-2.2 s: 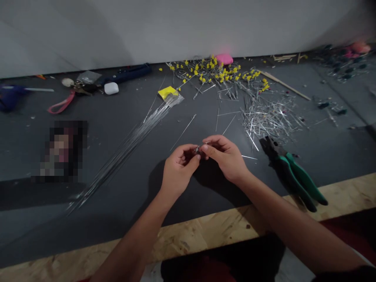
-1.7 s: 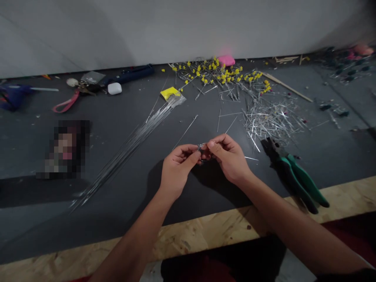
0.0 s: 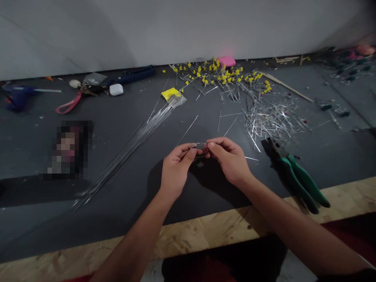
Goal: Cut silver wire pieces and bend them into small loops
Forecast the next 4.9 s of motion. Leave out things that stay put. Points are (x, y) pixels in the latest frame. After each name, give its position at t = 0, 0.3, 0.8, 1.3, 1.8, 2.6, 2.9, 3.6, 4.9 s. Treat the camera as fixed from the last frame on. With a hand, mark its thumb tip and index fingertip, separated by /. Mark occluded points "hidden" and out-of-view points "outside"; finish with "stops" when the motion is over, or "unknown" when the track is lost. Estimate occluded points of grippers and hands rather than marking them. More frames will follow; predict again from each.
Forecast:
silver wire loop: (199, 147) (192, 150) (199, 146) (197, 139) (196, 139) (197, 139) (198, 141) stops
left hand: (196, 150)/(197, 146) (189, 146)/(189, 144) (196, 151)/(198, 146) (196, 151)/(194, 148) (198, 151)/(197, 149) (197, 153)/(196, 151) (199, 154)/(198, 152) (193, 149)/(195, 143) (194, 149)/(193, 144)

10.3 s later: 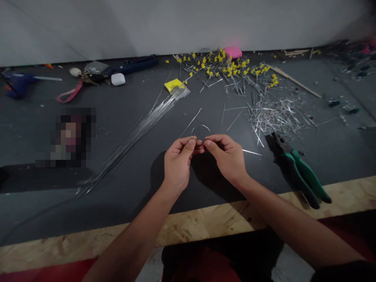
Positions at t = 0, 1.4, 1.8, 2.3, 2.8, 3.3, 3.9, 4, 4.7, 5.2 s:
silver wire loop: (201, 134) (205, 132) (204, 133) (203, 133) (204, 133) (204, 133) (202, 134) (202, 135) (201, 136) (192, 134)
left hand: (196, 141)/(196, 140) (195, 139)/(196, 135) (192, 138)/(195, 140) (198, 142)/(194, 138) (199, 144)/(195, 139) (196, 141)/(196, 137) (198, 142)/(196, 135) (198, 142)/(196, 135) (195, 140)/(192, 136) (187, 137)/(184, 134)
right hand: (205, 142)/(205, 140) (209, 140)/(208, 142) (209, 140)/(208, 143) (208, 140)/(207, 143) (208, 140)/(208, 144) (206, 141)/(207, 144) (205, 141)/(203, 141) (204, 143)/(202, 142) (204, 146)/(201, 142) (246, 119)/(245, 112)

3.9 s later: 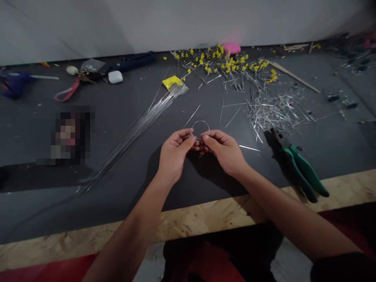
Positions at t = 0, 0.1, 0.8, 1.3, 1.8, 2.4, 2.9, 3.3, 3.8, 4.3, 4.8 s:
silver wire loop: (200, 131) (200, 132) (199, 133) (190, 131) (193, 136) (193, 134) (191, 131) (193, 135) (190, 141) stops
short straight silver wire piece: (233, 117) (233, 117) (233, 117) (233, 117) (223, 145) (208, 190) (221, 170) (221, 164) (221, 158) (221, 151) (225, 173)
left hand: (196, 138)/(194, 132) (196, 139)/(194, 132) (193, 137)/(191, 133) (185, 133)/(183, 131) (187, 136)/(186, 133) (188, 136)/(186, 134) (186, 134)/(184, 131) (188, 136)/(187, 132) (187, 141)/(187, 136) (201, 150)/(203, 145) (229, 219)/(229, 184)
right hand: (203, 138)/(201, 138) (202, 139)/(201, 139) (203, 143)/(199, 138) (244, 115)/(243, 109) (222, 134)/(227, 117) (217, 240)/(203, 206) (224, 218)/(214, 186) (224, 142)/(220, 129) (228, 114)/(226, 107) (225, 185)/(216, 164) (247, 200)/(233, 182)

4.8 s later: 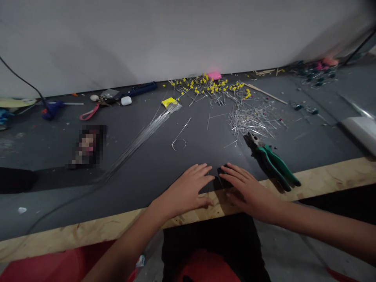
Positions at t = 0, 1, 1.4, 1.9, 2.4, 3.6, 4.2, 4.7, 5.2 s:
silver wire loop: (179, 145) (179, 145) (179, 145) (176, 139) (181, 139) (178, 130) (182, 130) (186, 132) (187, 131)
short straight silver wire piece: (210, 168) (218, 216) (196, 147) (195, 122) (189, 128) (184, 136) (183, 136) (181, 134) (184, 136)
left hand: (214, 206)/(215, 178) (215, 218)/(223, 206) (180, 145)/(183, 142) (172, 137)/(175, 134) (179, 136)/(180, 134) (179, 136)/(176, 129) (178, 136)/(178, 131) (180, 135)/(179, 130) (185, 140)/(181, 130)
right hand: (231, 192)/(219, 177) (223, 196)/(211, 187) (206, 157)/(200, 156) (197, 132)/(192, 131) (188, 135)/(183, 137) (191, 136)/(190, 138) (192, 133)/(189, 132) (191, 133)/(190, 136) (193, 130)/(192, 136)

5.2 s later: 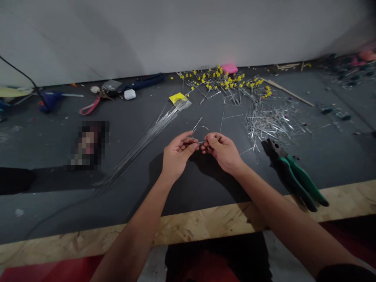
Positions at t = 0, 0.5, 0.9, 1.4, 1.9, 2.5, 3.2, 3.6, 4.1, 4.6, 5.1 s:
left hand: (198, 145)/(193, 133) (193, 140)/(192, 136) (194, 141)/(194, 137) (194, 141)/(197, 139) (194, 141)/(194, 139) (193, 141)/(194, 137) (189, 138)/(191, 136) (189, 138)/(193, 137) (195, 143)/(195, 135) (191, 139)/(193, 136) (195, 143)/(194, 137)

